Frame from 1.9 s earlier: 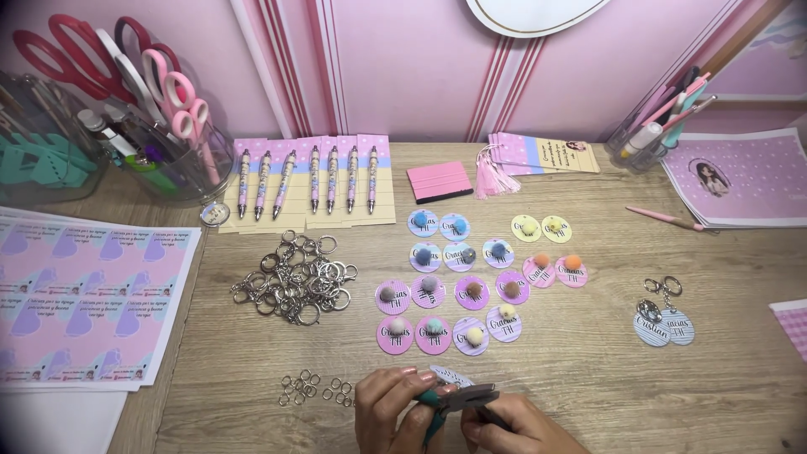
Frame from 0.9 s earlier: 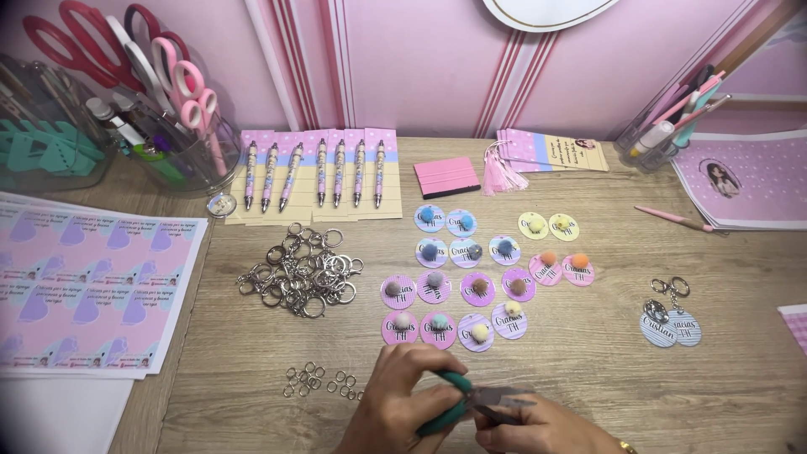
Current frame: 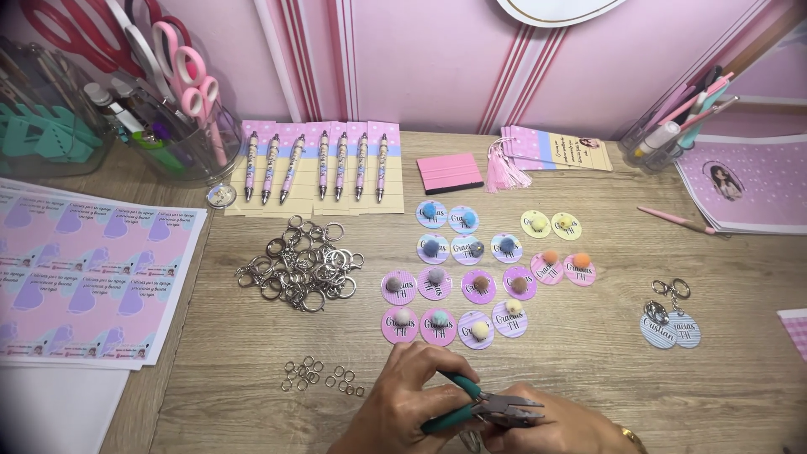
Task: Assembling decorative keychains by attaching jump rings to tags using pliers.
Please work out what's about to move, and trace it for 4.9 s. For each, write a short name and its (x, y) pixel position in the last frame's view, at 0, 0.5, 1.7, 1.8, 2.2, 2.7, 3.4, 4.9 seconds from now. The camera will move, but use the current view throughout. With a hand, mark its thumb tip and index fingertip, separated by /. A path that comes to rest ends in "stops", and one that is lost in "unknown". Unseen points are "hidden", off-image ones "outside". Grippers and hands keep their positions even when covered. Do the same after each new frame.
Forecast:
green-handled pliers: (479, 406) (477, 408) (476, 411) (475, 412) (479, 413) (469, 406) (470, 412) (451, 412)
black-handled pliers: hidden hidden hidden hidden hidden hidden (526, 413) (510, 406)
blue striped name-tag keychain: (472, 436) hidden hidden hidden hidden hidden hidden (470, 397)
left hand: (482, 419)/(468, 410) (470, 409)/(463, 412) (479, 418)/(465, 415) (480, 421)/(469, 416) (491, 426)/(470, 417) (470, 411)/(466, 406) (480, 437)/(471, 417) (457, 411)/(449, 412)
right hand: (497, 449)/(488, 440) (488, 447)/(487, 427) outside/(488, 445) outside (489, 449)/(488, 434) (489, 436)/(473, 424) (501, 390)/(518, 394) (496, 395)/(516, 393)

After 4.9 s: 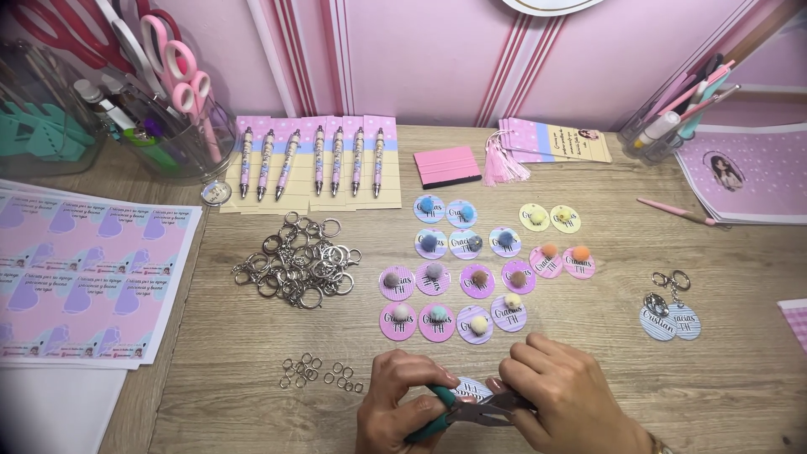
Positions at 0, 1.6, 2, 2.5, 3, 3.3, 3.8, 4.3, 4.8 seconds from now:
green-handled pliers: (451, 407) hidden (295, 410) (408, 425) (417, 415) (416, 413) (412, 415) (415, 415) (423, 434)
black-handled pliers: (511, 400) (685, 311) (642, 324) (479, 398) (491, 398) (494, 390) (481, 381) (493, 382) (493, 382)
blue striped name-tag keychain: (470, 392) (656, 317) (635, 307) (653, 327) stops
small silver jump ring: hidden hidden hidden hidden hidden hidden hidden (388, 376) (408, 397)
right hand: (497, 390)/(516, 387) (655, 316)/(657, 301) (617, 328)/(632, 307) (472, 405)/(479, 391) (484, 403)/(493, 395) (489, 395)/(500, 380) (482, 408)/(485, 385) (427, 445)/(407, 435) (439, 435)/(449, 423)

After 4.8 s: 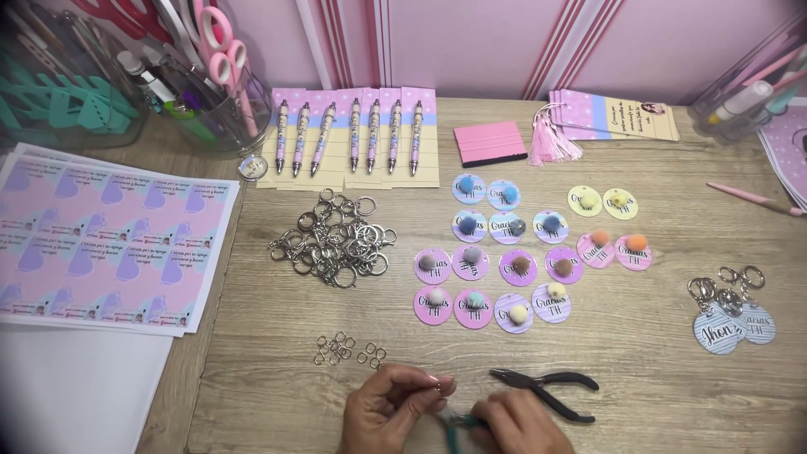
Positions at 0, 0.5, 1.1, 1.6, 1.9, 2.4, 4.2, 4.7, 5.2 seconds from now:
green-handled pliers: (454, 421) (524, 432) (525, 418) (601, 403) (579, 394) (536, 415) (521, 407) (511, 424) (539, 404)
black-handled pliers: (537, 383) (537, 383) (537, 383) (537, 383) (527, 378) (464, 408) (471, 411) (476, 412) (480, 412)
small silver jump ring: (440, 385) (455, 397) (479, 413) (488, 408) (493, 406) (501, 402) (485, 387) (487, 399) (496, 389)
left hand: (439, 395)/(435, 385) (452, 401)/(452, 391) (478, 415)/(444, 392) (467, 405)/(442, 382) (490, 415)/(473, 422) (466, 415)/(441, 434) (466, 421)/(465, 445) unknown
right hand: (470, 422)/(480, 411) (496, 418)/(504, 402) (505, 400)/(511, 391) (573, 406)/(574, 358) (562, 391)/(548, 376) (510, 401)/(535, 417) (513, 386)/(524, 404) (484, 413)/(524, 431) (505, 374)/(549, 400)

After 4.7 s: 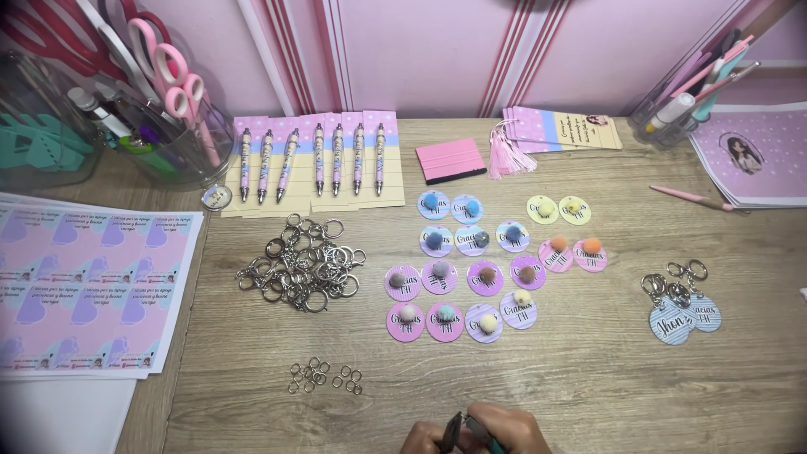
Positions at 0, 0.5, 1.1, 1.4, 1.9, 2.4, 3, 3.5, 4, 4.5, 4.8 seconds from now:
green-handled pliers: (485, 436) (505, 414) (571, 387) (534, 392) (520, 394) (514, 395) (499, 397) (496, 407) (494, 408) (508, 409) (499, 413)
black-handled pliers: (452, 427) (457, 428) (439, 413) (434, 422) stops
small silver jump ring: (463, 414) (470, 403) (537, 368) (499, 377) (483, 382) (476, 385) (460, 388) (457, 396) (457, 398) (470, 402) (462, 410)
pink round Gracias tag: (405, 323) (405, 323) (405, 323) (406, 325) (378, 328) (387, 328) (372, 339) (419, 385) (442, 410) (463, 408) (453, 423)
white pom-pom charm: (407, 314) (407, 314) (407, 314) (408, 320) (409, 331) (411, 343) (431, 352) (431, 352) (431, 352) (432, 351) (443, 392)
right hand: (461, 428)/(500, 442) (474, 387)/(517, 409) (539, 373)/(571, 393) (505, 384)/(542, 398) (499, 390)/(529, 398) (495, 394)/(521, 401) (475, 398)/(506, 404) (466, 415)/(490, 420) (461, 423)/(499, 424) (502, 399)/(515, 404) (496, 404)/(508, 411)

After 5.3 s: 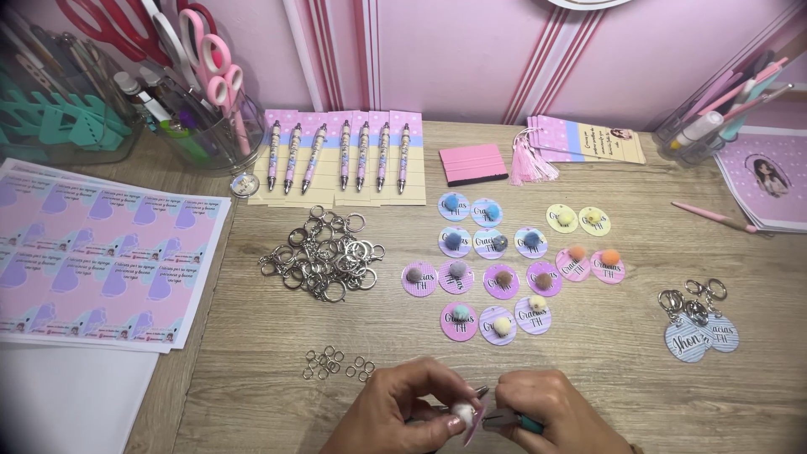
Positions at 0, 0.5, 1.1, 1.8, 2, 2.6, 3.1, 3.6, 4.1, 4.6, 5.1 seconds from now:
pink round Gracias tag: (474, 425) (468, 428) (482, 429) (477, 425) (476, 426) (472, 421) (473, 420) (476, 418) (470, 416) (471, 422) (479, 406)
silver keyring with clasp: hidden hidden hidden hidden hidden (414, 314) (383, 337) (384, 332) (437, 367) (463, 393) (468, 402)
silver keyring with clasp: hidden hidden hidden hidden (354, 288) (391, 296) (363, 298) (377, 297) stops
left hand: (464, 417)/(478, 398) (459, 420)/(467, 408) (351, 380)/(353, 365) (358, 298)/(352, 283) (351, 291)/(353, 284) (378, 280)/(378, 286) (354, 279)/(370, 272) (395, 343)/(381, 327) (440, 353)/(440, 343) (463, 378)/(462, 373) (469, 416)/(472, 407)
right hand: (487, 417)/(521, 422) (481, 424)/(515, 426) (483, 403)/(524, 412) (494, 398)/(522, 413) (493, 397)/(521, 410) (488, 399)/(520, 410) (491, 401)/(527, 410) (490, 399)/(523, 410) (498, 392)/(522, 408) (494, 401)/(515, 410) (502, 395)/(521, 406)

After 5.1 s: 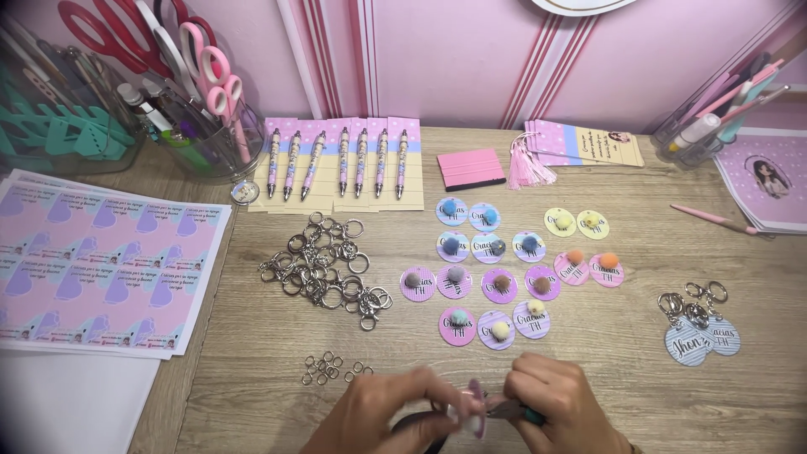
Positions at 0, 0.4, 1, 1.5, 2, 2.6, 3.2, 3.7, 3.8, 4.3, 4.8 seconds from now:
green-handled pliers: (520, 411) (549, 418) (566, 411) (553, 413) (548, 413) (538, 419) stops
black-handled pliers: (439, 425) (449, 416) (458, 404) (473, 427) (470, 430) (458, 437) (459, 435) (463, 429) (463, 429) (445, 422) (471, 417)
pink round Gracias tag: (477, 409) (516, 408) (544, 412) (524, 416) (518, 417) (508, 429) (504, 425) (495, 411) (493, 409) (505, 401) (504, 395)
white pom-pom charm: (472, 422) (508, 433) (547, 438) (522, 439) (516, 436) (505, 445) (497, 443) (501, 433) (501, 429) (501, 381) (503, 419)
silver keyring with clasp: (464, 404) (491, 383) hidden hidden hidden (481, 413) (480, 408) (480, 405) (477, 404) (490, 358) (483, 379)
left hand: (465, 418)/(468, 409) (428, 407)/(429, 413) (434, 417)/(426, 421) (448, 426)/(449, 440) (447, 426)/outside (439, 438)/outside (437, 436)/outside (423, 426)/(425, 437) (423, 420)/(421, 435) (414, 421)/(406, 437) (445, 419)/(448, 436)
right hand: (500, 397)/(518, 408) (511, 385)/(544, 409) (531, 383)/(548, 400) (518, 389)/(542, 403) (515, 389)/(542, 405) (504, 400)/(539, 412) (503, 400)/(538, 412) (502, 402)/(537, 422) (512, 406)/(533, 423) (503, 416)/(502, 422) (510, 411)/(524, 424)

